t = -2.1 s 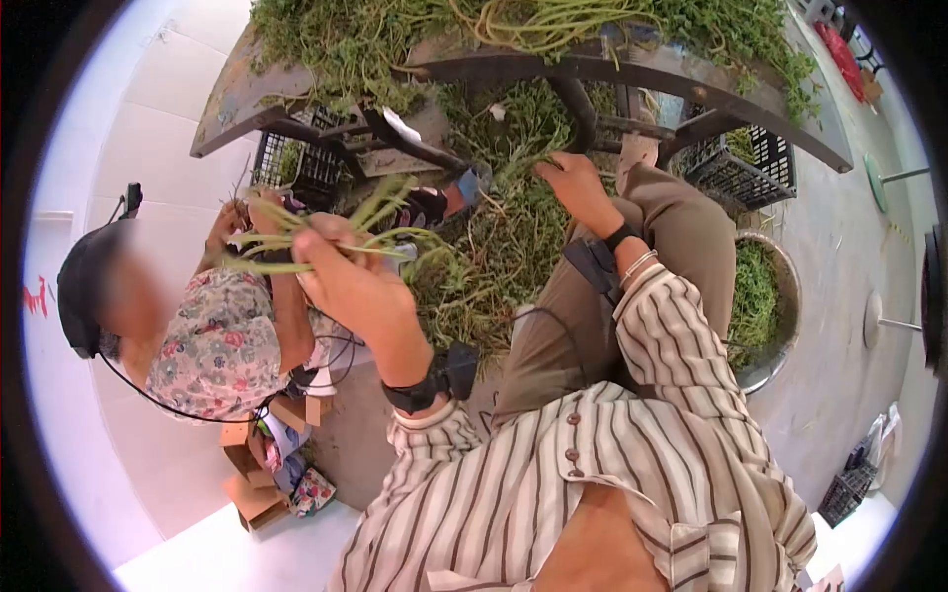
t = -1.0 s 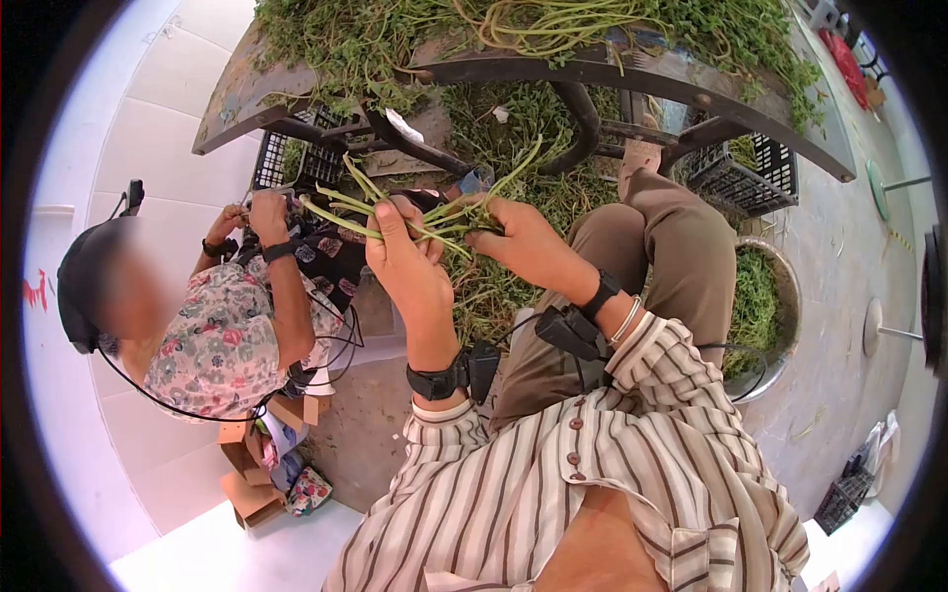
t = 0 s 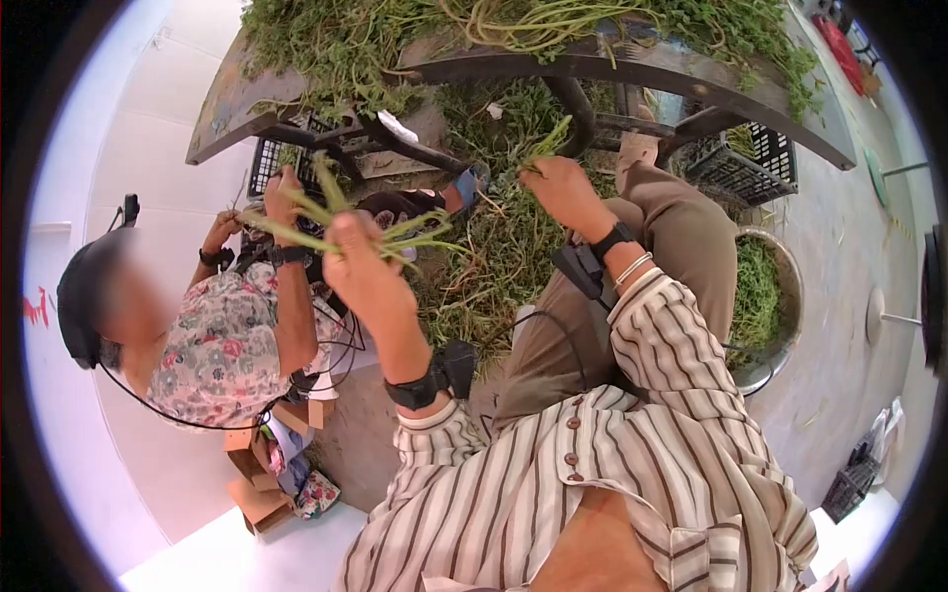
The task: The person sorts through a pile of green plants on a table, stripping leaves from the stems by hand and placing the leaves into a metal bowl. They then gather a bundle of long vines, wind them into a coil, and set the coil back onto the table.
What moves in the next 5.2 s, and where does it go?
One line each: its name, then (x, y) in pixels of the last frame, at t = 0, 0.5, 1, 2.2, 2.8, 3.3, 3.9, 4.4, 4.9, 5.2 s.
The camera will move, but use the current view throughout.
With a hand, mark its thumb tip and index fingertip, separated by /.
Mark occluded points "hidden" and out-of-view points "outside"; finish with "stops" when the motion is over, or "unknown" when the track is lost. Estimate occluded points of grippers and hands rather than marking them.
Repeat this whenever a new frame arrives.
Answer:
bunch of stripped green stems: (344, 231) (464, 204) (433, 216) (481, 208) (588, 150) (803, 298) hidden hidden hidden hidden
left hand: (330, 217)/(360, 232) (484, 204)/(488, 199) (447, 200)/(459, 209) (493, 221)/(492, 208) (520, 236)/(506, 189) (512, 227)/(496, 185) (499, 228)/(493, 199) (466, 122)/(470, 104) (477, 16)/(479, 19) (482, 17)/(499, 29)
right hand: (525, 176)/(534, 175) (493, 219)/(501, 216) (489, 179)/(494, 179) (578, 229)/(570, 196) (576, 171)/(577, 165) (801, 287)/(796, 297) (797, 189)/(788, 186) (629, 16)/(614, 20) outside outside

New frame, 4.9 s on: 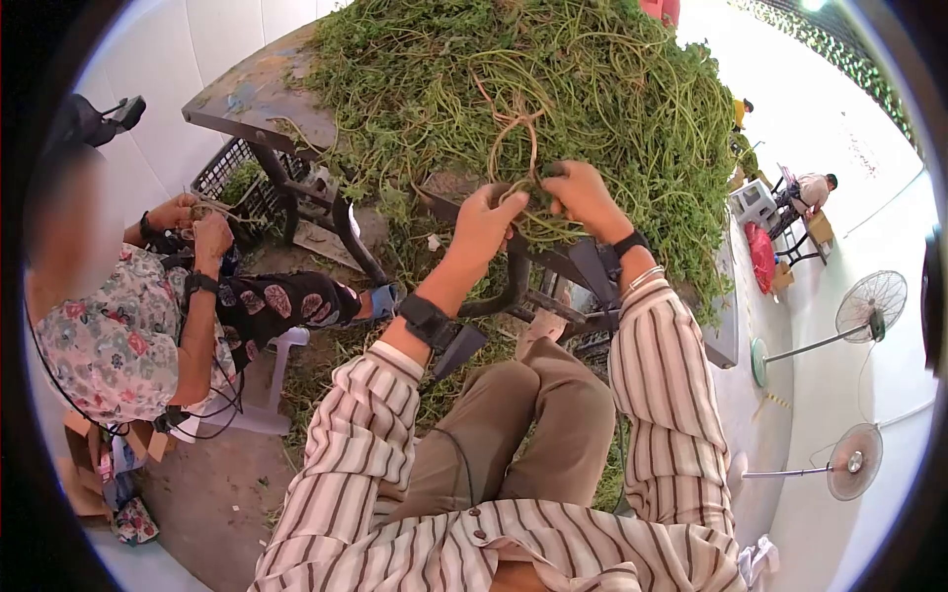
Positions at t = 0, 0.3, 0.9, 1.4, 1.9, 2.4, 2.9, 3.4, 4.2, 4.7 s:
branching leafy green plant: (533, 207) (531, 209) (530, 209) (545, 207) (548, 205) (566, 200) (560, 201) (560, 185) (516, 189) (520, 203)
tangled vine with reddish stems: (521, 118) (521, 118) (521, 118) (521, 118) (521, 118) (521, 118) (537, 123) (585, 110) (570, 128) (582, 135)
left hand: (521, 191)/(512, 187) (518, 189)/(519, 202) (499, 181)/(507, 195) (513, 190)/(524, 181) (541, 198)/(545, 193) (536, 192)/(549, 188) (553, 202)/(554, 193) (527, 188)/(533, 187) (448, 169)/(460, 162) (440, 191)/(455, 182)
right hand: (548, 183)/(549, 181) (546, 177)/(554, 179) (645, 134)/(647, 132) (562, 180)/(567, 183) (561, 199)/(562, 201) (598, 171)/(594, 175) (572, 209)/(587, 215) (700, 143)/(695, 148) (712, 121)/(709, 121) (765, 144)/(751, 139)

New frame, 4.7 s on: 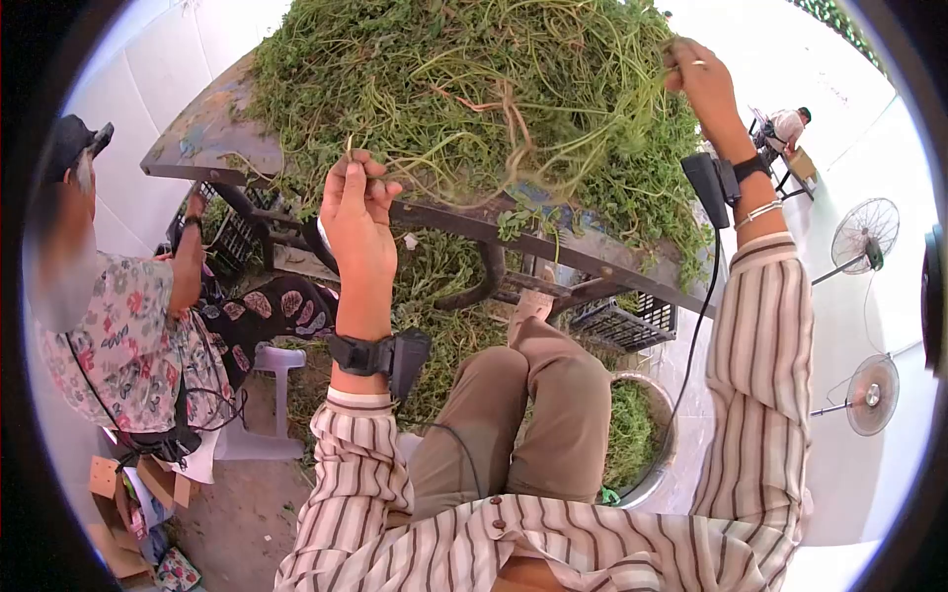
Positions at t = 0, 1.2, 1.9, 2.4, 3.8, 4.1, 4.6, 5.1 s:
branching leafy green plant: (422, 160) (429, 138) (456, 130) (424, 143) (368, 318) (376, 353) (349, 351) (348, 342)
tangled vine with reddish stems: (508, 104) (489, 100) (499, 197) stops
left hand: (351, 165)/(362, 155) (386, 138)/(389, 125) (457, 133)/(468, 129) (357, 133)/(375, 135) (308, 312)/(329, 317) (316, 357)/(336, 360) (274, 369)/(294, 365) (259, 351)/(277, 351)
right hand: (666, 51)/(656, 54) (544, 77)/(538, 67) (487, 155)/(466, 122) (546, 162)/(541, 146) (369, 360)/(367, 318) (387, 368)/(380, 364) (450, 353)/(450, 357) (434, 347)/(429, 315)

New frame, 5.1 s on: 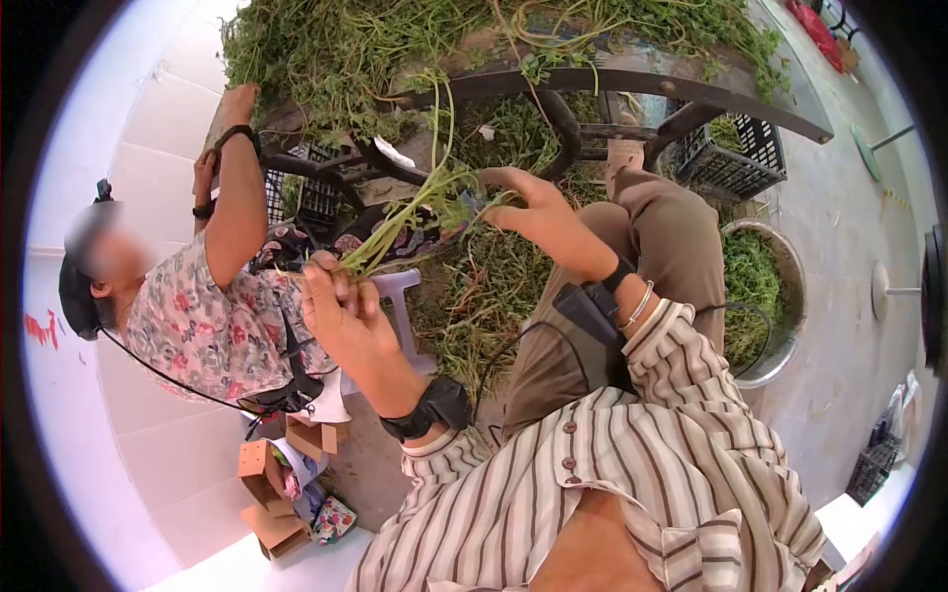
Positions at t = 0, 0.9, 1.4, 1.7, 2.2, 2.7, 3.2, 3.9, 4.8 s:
branching leafy green plant: (393, 229) (422, 250) (429, 275) (433, 258) (346, 256) (383, 251) (400, 258) (412, 248) (341, 217)
handful of snapped green stem pieces: hidden hidden hidden hidden hidden (512, 159) (477, 211) (514, 190) (460, 184)
left hand: (301, 269)/(322, 263) (316, 288)/(336, 286) (345, 305)/(367, 302) (384, 277)/(398, 272) (260, 310)/(274, 294) (305, 273)/(320, 268) (349, 258)/(357, 239) (370, 245)/(389, 252) (263, 219)/(281, 217)
right hand: (494, 208)/(483, 178) (512, 209)/(500, 184) (501, 240)/(503, 231) (501, 212)/(501, 209) (547, 187)/(547, 169) (495, 169)/(481, 174) (459, 248)/(434, 229) (499, 190)/(498, 191) (450, 197)/(445, 195)

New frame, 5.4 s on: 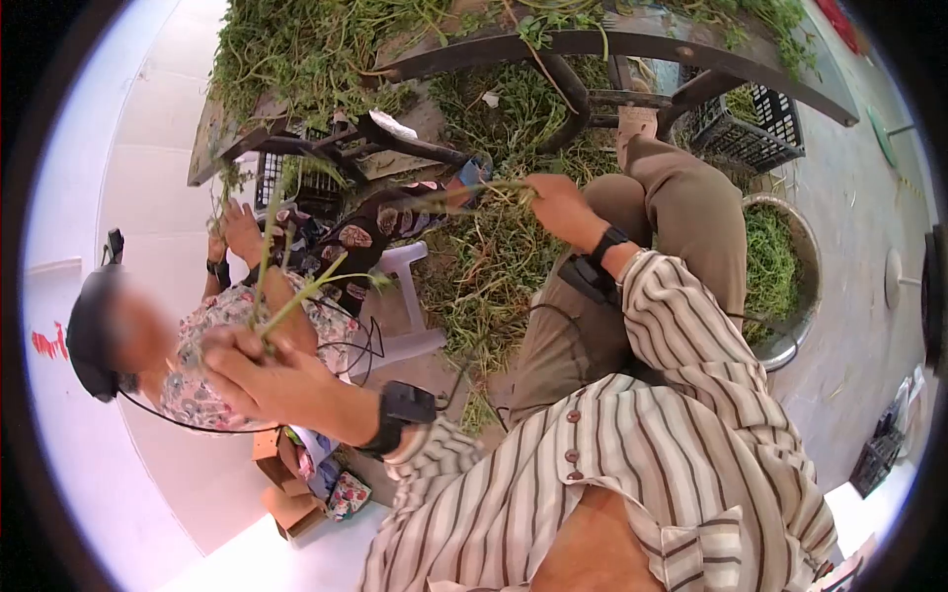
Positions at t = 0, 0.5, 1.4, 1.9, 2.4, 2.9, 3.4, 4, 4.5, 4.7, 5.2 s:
branching leafy green plant: (274, 308) (388, 239) (329, 266) (356, 252) (370, 259) (381, 241) (438, 229) (415, 241) (417, 240) (421, 229) (357, 219)
handful of snapped green stem pieces: (496, 189) (466, 179) (529, 179) (499, 164) (471, 213) (515, 153) (470, 234) (460, 200) (500, 303) (505, 302) (575, 296)
left hand: (224, 340)/(234, 332) (362, 210)/(379, 204) (264, 278)/(291, 284) (300, 260)/(326, 271) (311, 263)/(339, 278) (365, 232)/(393, 245) (436, 208)/(452, 220) (402, 239)/(424, 252) (373, 211)/(399, 226) (377, 200)/(403, 214) (324, 215)/(342, 223)
right hand: (520, 194)/(525, 193) (486, 192)/(488, 187) (531, 182)/(536, 177) (481, 179)/(472, 176) (481, 212)/(468, 202) (505, 160)/(509, 168) (467, 236)/(460, 223) (482, 205)/(474, 195) (498, 296)/(500, 285) (506, 307)/(510, 292) (542, 278)/(561, 265)

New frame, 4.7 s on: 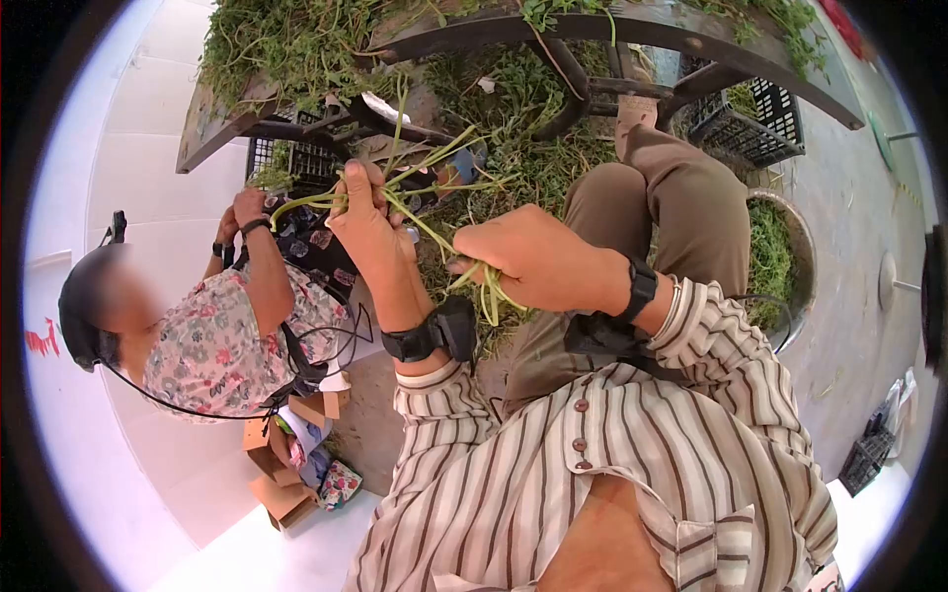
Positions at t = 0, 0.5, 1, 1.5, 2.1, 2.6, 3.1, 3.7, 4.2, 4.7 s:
branching leafy green plant: (388, 192) (332, 188) (332, 201) (352, 207) (361, 202) (348, 211) (359, 218) (332, 214) (351, 214) (367, 203)
handful of snapped green stem pieces: (483, 278) (553, 270) (536, 184) (478, 192) (432, 198) (427, 214) (542, 187) (786, 272) hidden hidden
left hand: (347, 165)/(374, 179) (299, 184)/(316, 193) (272, 194)/(302, 200) (295, 196)/(317, 204) (296, 200)/(312, 200) (301, 204)/(311, 196) (288, 204)/(312, 207) (277, 226)/(300, 216) (298, 215)/(332, 203) (335, 198)/(376, 195)
right hand: (476, 276)/(479, 258) (504, 234)/(526, 220) (510, 170)/(497, 174) (449, 187)/(431, 187) (446, 221)/(437, 206) (449, 258)/(441, 239) (497, 214)/(513, 206) (829, 278)/(845, 262) (669, 137)/(660, 118) (404, 219)/(406, 195)

